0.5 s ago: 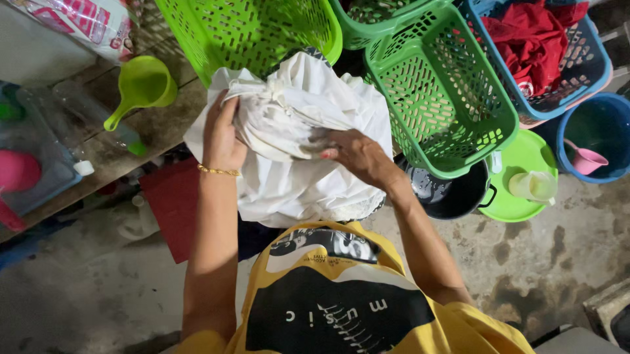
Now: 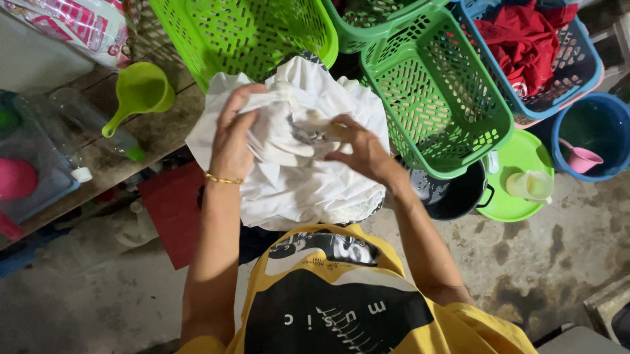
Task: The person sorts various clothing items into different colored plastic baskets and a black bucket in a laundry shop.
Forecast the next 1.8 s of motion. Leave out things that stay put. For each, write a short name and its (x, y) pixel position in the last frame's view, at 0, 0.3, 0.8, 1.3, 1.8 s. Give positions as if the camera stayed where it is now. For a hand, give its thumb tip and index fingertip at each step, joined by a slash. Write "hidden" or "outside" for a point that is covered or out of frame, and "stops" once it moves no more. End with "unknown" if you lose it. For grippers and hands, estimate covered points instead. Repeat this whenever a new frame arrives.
white garment: (287, 130) (286, 120) (282, 132) (290, 133) (305, 114)
left hand: (255, 109)/(260, 88) (275, 112)/(254, 80) (279, 138)/(279, 118) (310, 159)/(303, 128) (292, 132)/(298, 128)
right hand: (329, 160)/(325, 136) (321, 142)/(318, 126) (379, 106)/(395, 76) (315, 154)/(316, 137) (341, 142)/(363, 86)

